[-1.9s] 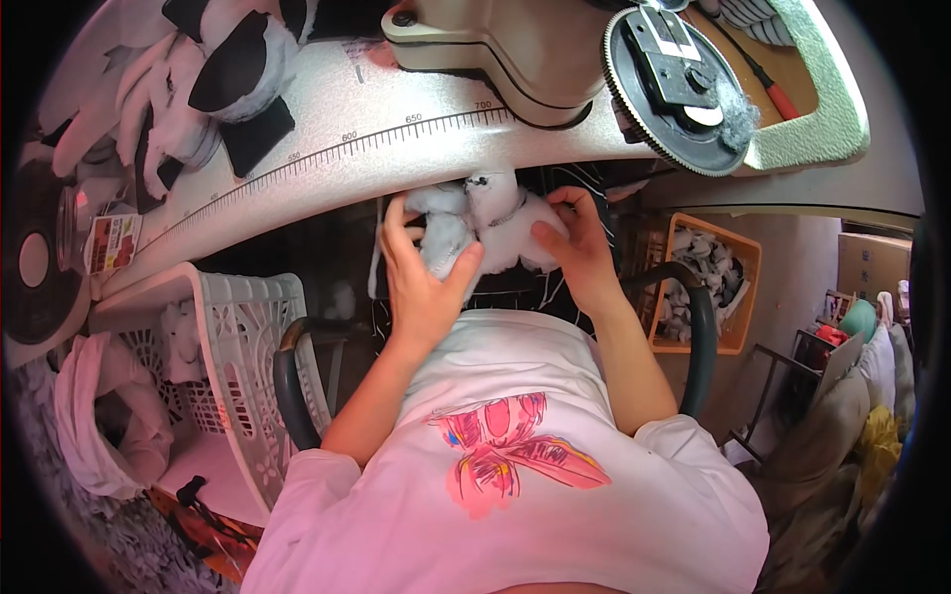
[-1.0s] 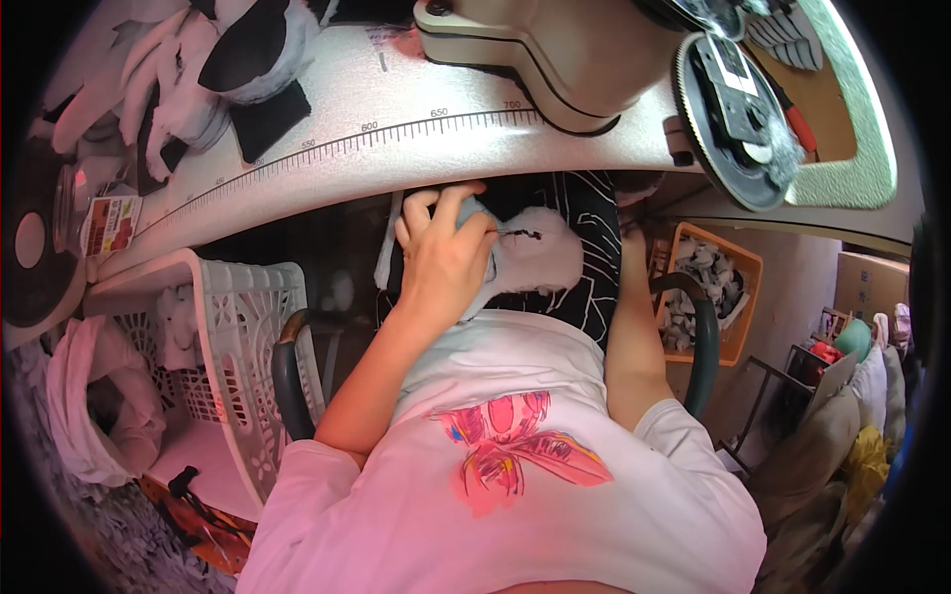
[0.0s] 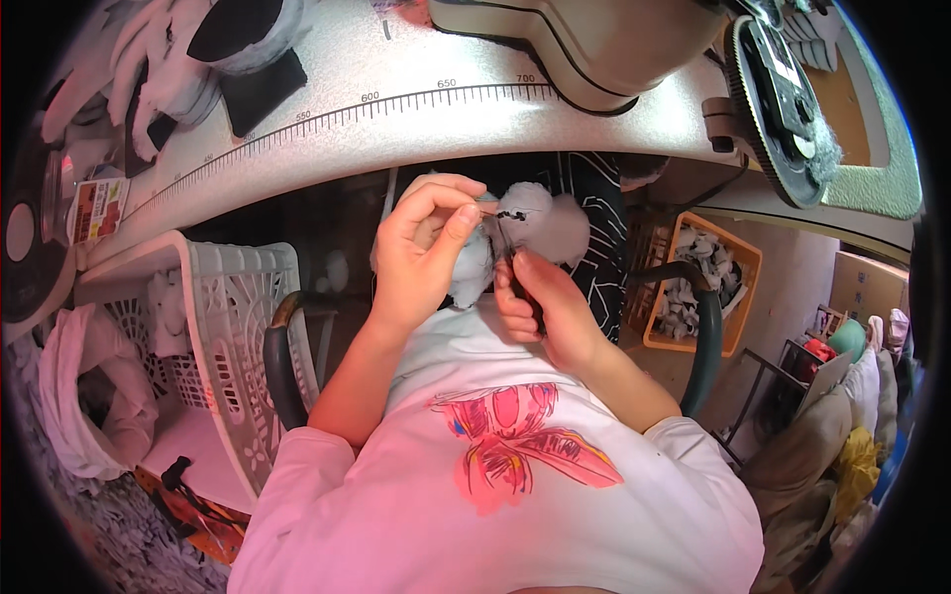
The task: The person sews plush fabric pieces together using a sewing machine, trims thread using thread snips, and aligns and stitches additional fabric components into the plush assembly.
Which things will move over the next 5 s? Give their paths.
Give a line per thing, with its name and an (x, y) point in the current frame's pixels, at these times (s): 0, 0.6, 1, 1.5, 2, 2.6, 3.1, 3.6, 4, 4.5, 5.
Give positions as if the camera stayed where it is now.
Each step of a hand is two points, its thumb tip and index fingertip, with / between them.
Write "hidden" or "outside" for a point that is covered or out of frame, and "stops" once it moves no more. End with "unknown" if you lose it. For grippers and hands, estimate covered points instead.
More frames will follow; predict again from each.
white plush fabric assembly: (513, 235) (515, 234) (519, 234) (507, 227) (515, 227) (512, 219) (512, 220) (492, 217) stops
dark thread snips: (513, 267) (514, 265) (517, 263) (568, 296) (545, 285) (513, 279) (512, 274) (681, 229) hidden hidden hidden
black ribbed fabric cuff: (263, 94) (263, 94) (263, 94) (263, 94) (263, 94) (263, 94) (263, 94) (263, 94) (257, 90) (307, 103) (498, 210)
left hand: (471, 210)/(478, 209) (472, 216)/(476, 215) (477, 227)/(480, 222) (458, 247)/(437, 251) (485, 249)/(476, 241) (473, 247)/(470, 245) (468, 243)/(468, 243) (294, 225)/(287, 201) (244, 56)/(196, 38) (283, 139)/(264, 129) (432, 211)/(475, 184)
right hand: (513, 254)/(504, 283) (525, 249)/(505, 283) (521, 240)/(508, 273) (577, 280)/(556, 307) (551, 277)/(537, 304) (519, 261)/(509, 299) (517, 258)/(511, 296) (672, 232)/(680, 222) (540, 270)/(549, 230) (339, 170)/(354, 20) (493, 239)/(549, 216)

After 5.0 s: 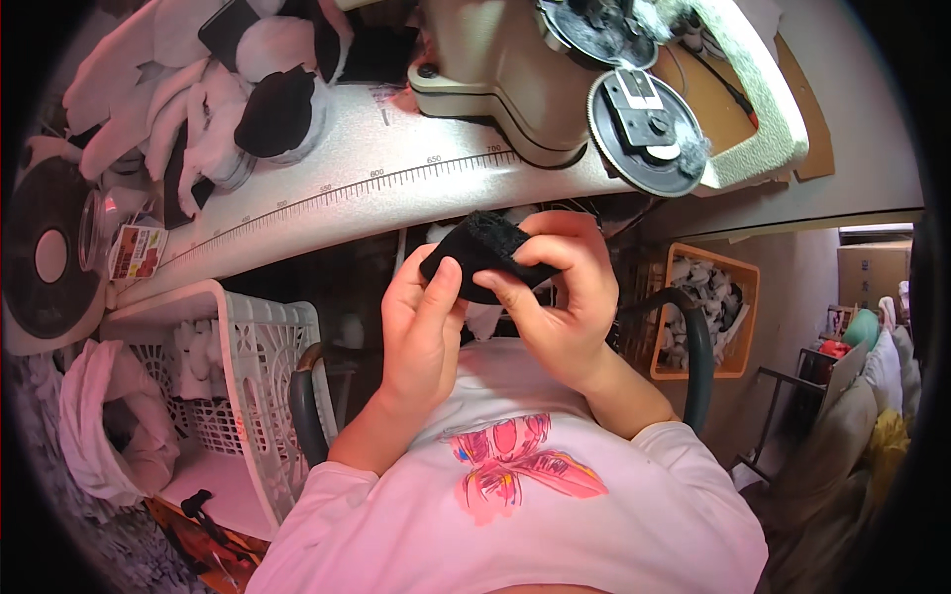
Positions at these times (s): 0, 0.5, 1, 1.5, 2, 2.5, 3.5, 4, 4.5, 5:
white plush fabric assembly: (487, 309) (487, 309) (487, 309) (487, 309) (471, 258) (592, 332) (627, 402) (598, 401) (609, 420) (625, 404)
black ribbed fabric cuff: (483, 255) (498, 268) (516, 270) (518, 306) (702, 256) (707, 290) (703, 271) (703, 358) (635, 339) (632, 357)
left hand: (432, 258)/(464, 237) (449, 243)/(487, 229) (475, 268)/(502, 244) (494, 288)/(480, 230) (533, 270)/(556, 243) (556, 334)/(622, 283) (543, 388)/(583, 383) (544, 404)/(608, 410) (524, 388)/(535, 380) (570, 434)/(571, 420)
right hand: (480, 278)/(517, 253) (522, 306)/(555, 277) (543, 307)/(585, 266) (552, 353)/(567, 342) (743, 365)/(710, 252) (614, 322)/(638, 289) (648, 397)/(649, 332) (653, 379)/(639, 343) (648, 466)/(635, 363) (630, 376)/(625, 355)

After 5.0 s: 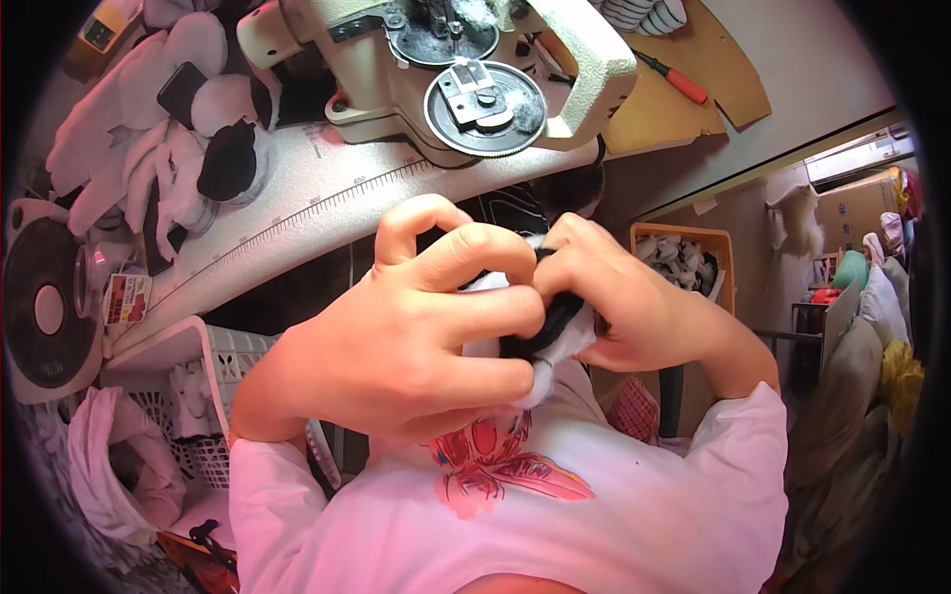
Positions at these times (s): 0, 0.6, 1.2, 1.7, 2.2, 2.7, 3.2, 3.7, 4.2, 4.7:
white plush fabric assembly: (542, 364) (518, 359) (503, 341) (489, 299) (418, 185) (437, 177) (432, 185) (439, 231) (449, 204) (450, 222)
black ribbed fabric cuff: (547, 319) (523, 294) (506, 274) (496, 237) (413, 115) (437, 115) (445, 134) (429, 151) (424, 126) (439, 134)
left hand: (489, 396)/(479, 380) (497, 383)/(461, 356) (488, 352)/(448, 319) (486, 278)/(480, 241) (391, 131)/(384, 103) (414, 138)/(421, 92) (430, 131)/(399, 95) (405, 155)/(360, 140) (403, 148)/(379, 103) (391, 142)/(385, 126)
right hand: (553, 340)/(532, 316) (559, 360)/(570, 316) (555, 324)/(576, 298) (541, 273)/(544, 237) (489, 115)/(478, 98) (532, 101)/(529, 81) (449, 248)/(491, 179) (476, 269)/(475, 222) (477, 234)/(491, 168) (475, 248)/(492, 181)

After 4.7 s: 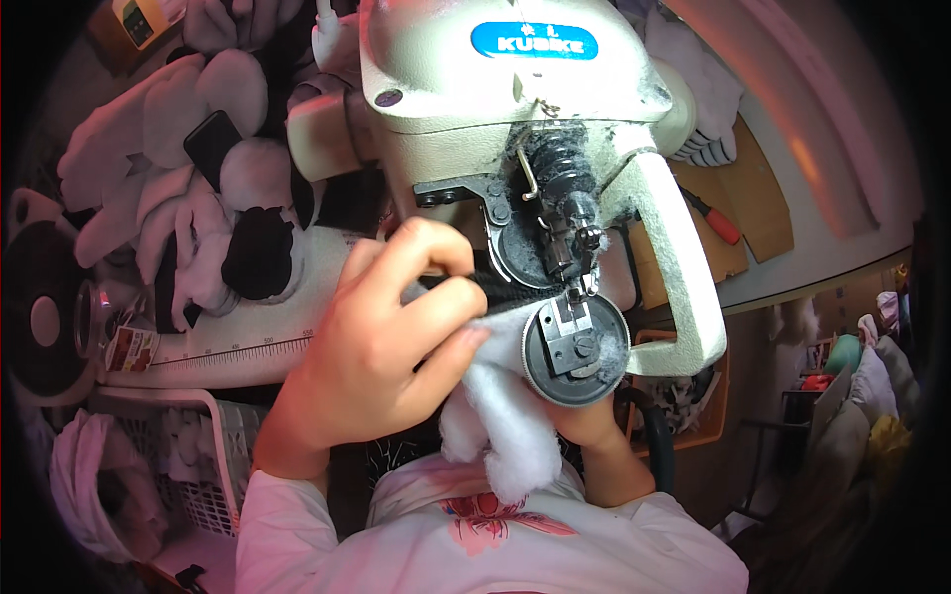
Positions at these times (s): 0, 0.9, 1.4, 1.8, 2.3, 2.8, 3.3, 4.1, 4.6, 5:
white plush fabric assembly: (502, 398) (510, 397) (515, 383) (481, 357) (507, 366) (503, 363) (499, 362) (506, 375) (481, 361) (499, 365)
black ribbed fabric cuff: (498, 294) (492, 296) (524, 316) (473, 287) (512, 302) (496, 287) (499, 283) (520, 309) (479, 286) (527, 289)
left hand: (463, 327)/(458, 308) (483, 330)/(447, 339) (501, 355)/(489, 350) (449, 316)/(404, 301) (510, 323)/(479, 321) (462, 313)/(455, 294) (468, 320)/(432, 303) (487, 361)/(473, 353) (427, 310)/(397, 271) (472, 299)/(452, 280)
right hand: (509, 394)/(534, 331) (521, 355)/(509, 334) (483, 409)/(533, 350) (489, 418)/(531, 351) (515, 390)/(571, 316) (516, 399)/(525, 341) (514, 392)/(530, 333) (487, 412)/(502, 360) (486, 406)/(499, 348) (502, 391)/(523, 327)

